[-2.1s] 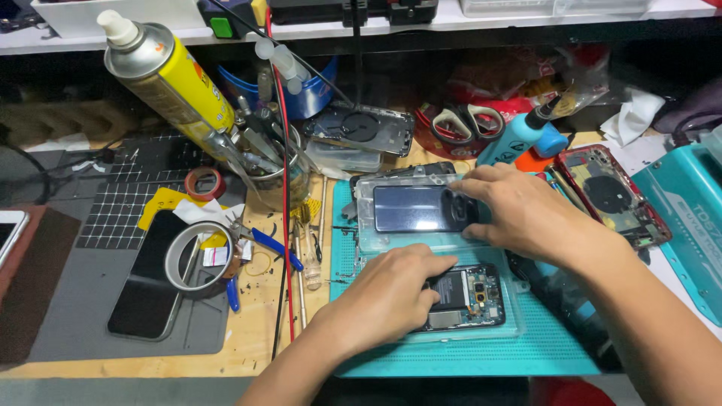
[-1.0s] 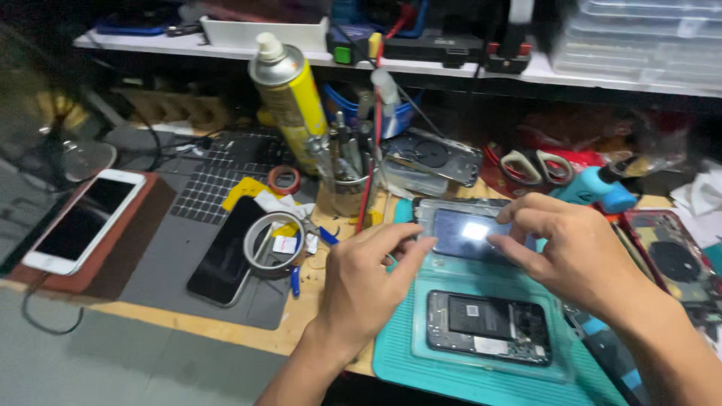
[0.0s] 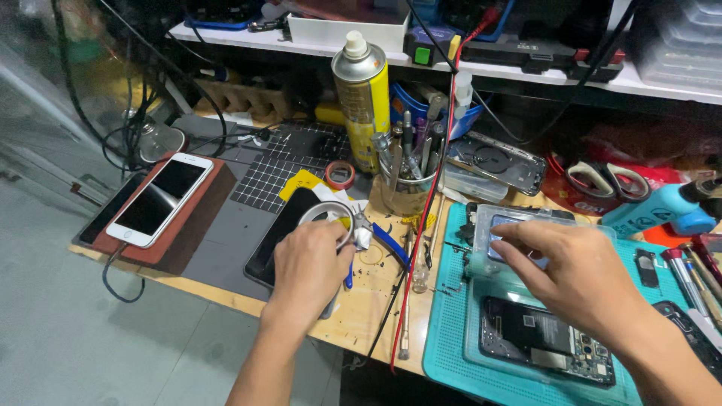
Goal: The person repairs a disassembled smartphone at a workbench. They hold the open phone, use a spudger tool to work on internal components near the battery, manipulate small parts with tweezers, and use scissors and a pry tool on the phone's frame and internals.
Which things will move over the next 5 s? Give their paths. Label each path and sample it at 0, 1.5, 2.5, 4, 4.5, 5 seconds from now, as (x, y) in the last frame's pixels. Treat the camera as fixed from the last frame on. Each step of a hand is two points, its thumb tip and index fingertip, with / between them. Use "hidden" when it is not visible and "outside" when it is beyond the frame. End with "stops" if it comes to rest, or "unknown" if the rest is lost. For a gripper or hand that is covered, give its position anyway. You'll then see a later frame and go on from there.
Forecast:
roll of amber Kapton tape: (327, 226) (643, 253) (628, 267) (643, 284) (622, 217) (652, 240)
left hand: (358, 242)/(343, 234) (640, 243)/(613, 207) (651, 330)/(621, 219) (619, 277)/(617, 257) (622, 212)/(620, 203) (663, 177)/(640, 184)
right hand: (494, 245)/(497, 229) (678, 289)/(665, 267) (671, 288)/(692, 267) (639, 272)/(650, 256) (596, 250)/(591, 248) (633, 277)/(628, 262)

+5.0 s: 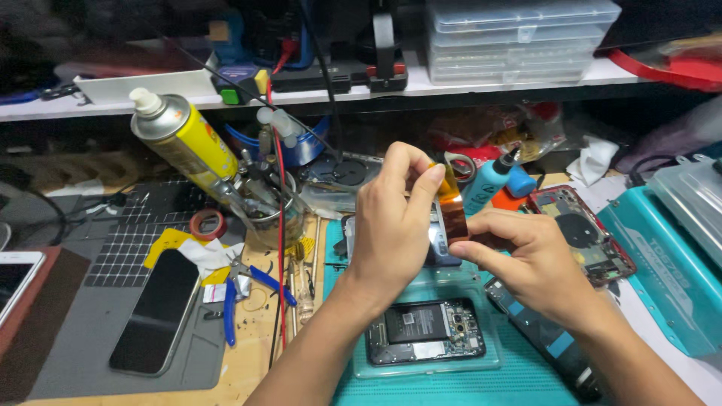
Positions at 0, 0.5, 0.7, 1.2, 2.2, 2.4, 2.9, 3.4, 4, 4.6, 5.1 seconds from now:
roll of amber Kapton tape: (449, 219) (358, 229) (348, 239) (355, 220) (381, 237) (399, 233) (410, 234) (372, 231) (370, 234) hidden hidden
scissors with black and gray handles: (458, 167) (458, 167) (458, 167) (458, 167) (503, 168) (490, 177) (451, 179) (487, 227) (449, 225) stops
left hand: (437, 164)/(428, 173) (327, 174)/(329, 181) (322, 176)/(322, 183) (346, 189)/(343, 195) (375, 190)/(367, 193) (391, 185)/(382, 188) (394, 182)/(386, 190) (364, 181)/(360, 186) (374, 190)/(367, 187) (383, 190)/(373, 188) (386, 188)/(378, 185)
right hand: (457, 251)/(453, 238) (399, 267)/(388, 232) (427, 222)/(424, 196) (498, 167)/(499, 154) (536, 193)/(544, 160) (452, 226)/(476, 227) (413, 235)/(432, 229) (495, 275)/(520, 210) (465, 267)/(485, 205) (452, 281)/(495, 213) (460, 279)/(509, 226)

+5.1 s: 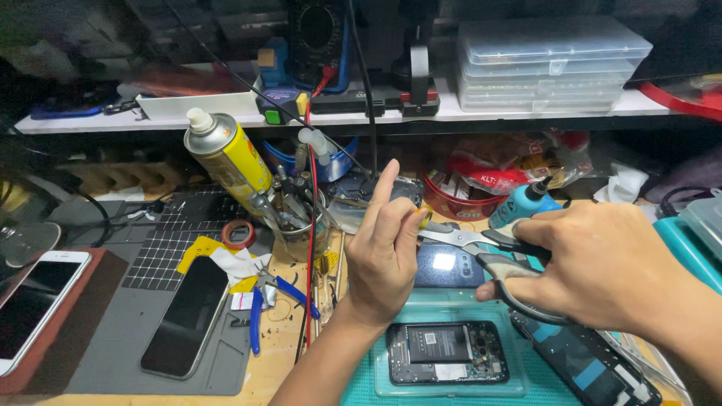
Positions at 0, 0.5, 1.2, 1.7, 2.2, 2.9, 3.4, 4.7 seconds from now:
roll of amber Kapton tape: hidden (402, 235) (389, 250) (406, 234) (384, 249) (292, 286) stops
scissors with black and gray handles: (477, 242) (515, 185) (454, 183) (460, 183) (467, 182) stops
cut piece of amber tape: hidden (401, 206) (382, 197) (312, 214) (342, 253) (396, 323) (458, 292) (468, 371)
left hand: (417, 209)/(409, 206) (398, 203)/(388, 200) (377, 196)/(369, 197) (300, 217)/(296, 214) (208, 265)/(180, 238) (405, 330)/(333, 262) (466, 299)/(448, 273) (465, 360)/(487, 258)
right hand: (486, 301)/(535, 251) (526, 225)/(574, 227) (465, 175)/(474, 159) (412, 213)/(421, 215) (397, 228)/(404, 215) (457, 301)/(453, 293) (476, 336)/(475, 289) (484, 361)/(474, 349)

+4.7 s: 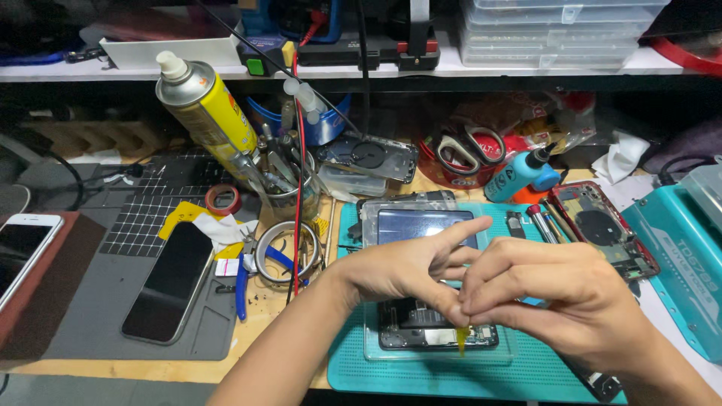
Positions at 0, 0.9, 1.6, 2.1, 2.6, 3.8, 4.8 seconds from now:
cut piece of amber tape: (463, 334) (477, 310) (474, 306) stops
left hand: (460, 324)/(485, 224) (457, 301)/(457, 286) (446, 306)/(454, 288) (443, 315)/(460, 302) (450, 317)/(458, 309) (449, 318)/(467, 310) (448, 318)/(469, 310)
right hand: (481, 324)/(471, 311) (485, 307)/(481, 298) (481, 297)/(466, 266) (479, 307)/(462, 272) (478, 308)/(462, 276) (477, 309)/(466, 280) (476, 302)/(475, 281)

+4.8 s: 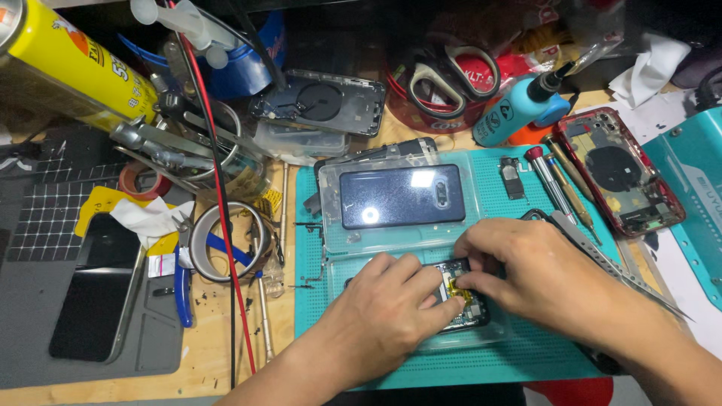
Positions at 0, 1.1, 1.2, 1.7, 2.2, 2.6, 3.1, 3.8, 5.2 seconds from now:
cut piece of amber tape: (459, 290) (469, 301) (469, 300) (463, 303) (460, 288) (453, 290) hidden hidden (304, 154)
open smartphone with exposed battery: (438, 297) (438, 297) (438, 297) (438, 297) (438, 297) (438, 297) (412, 300) (415, 304) (335, 208)
left hand: (433, 312)/(458, 301) (422, 314)/(472, 272) (424, 310)/(469, 271) (415, 317)/(467, 280) (419, 323)/(458, 300) (407, 308)/(420, 270) (395, 349)/(389, 279) (416, 307)/(400, 275) (268, 196)/(343, 166)
right hand: (467, 283)/(466, 256) (467, 241)/(475, 234) (472, 240)/(480, 233) (482, 235)/(492, 230) (481, 242)/(491, 237) (479, 313)/(465, 286) (461, 338)/(428, 266) (453, 343)/(419, 265) (562, 188)/(560, 170)

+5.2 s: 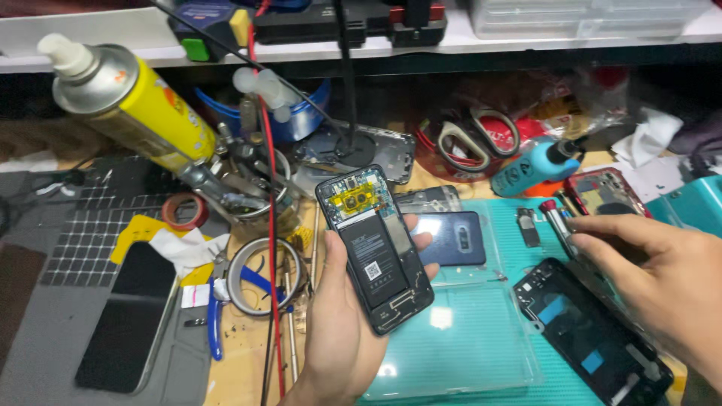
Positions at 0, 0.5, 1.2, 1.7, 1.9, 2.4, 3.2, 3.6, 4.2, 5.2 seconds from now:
cut piece of amber tape: (357, 200) (518, 198) (477, 198) (467, 200) (373, 200) (317, 224) (361, 218) (371, 217) hidden (404, 239)
open smartphone with exposed battery: (375, 248) (515, 257) (483, 251) (471, 259) (386, 254) (337, 272) (368, 262) (374, 260) (408, 230) (397, 271)
slim brass-handled pry tool: (591, 230) (591, 230) (605, 209) (615, 192) (620, 185) (511, 258) (457, 302) (458, 303) (453, 299) (469, 317)
left hand: (324, 236)/(389, 212) (485, 217)/(539, 233) (473, 222)/(500, 224) (456, 234)/(509, 233) (389, 243)/(407, 220) (347, 271)/(358, 244) (316, 252)/(405, 250) (332, 255)/(410, 247) (389, 281)/(412, 215) (370, 286)/(425, 268)
right hand: (581, 240)/(578, 223) (641, 281)/(640, 260) (594, 241)/(590, 231) (563, 219)/(580, 214) (604, 183)/(626, 186) (525, 247)/(525, 221) (463, 307)/(458, 287) (457, 307)/(454, 291) (436, 301)/(436, 281) (455, 316)/(448, 295)

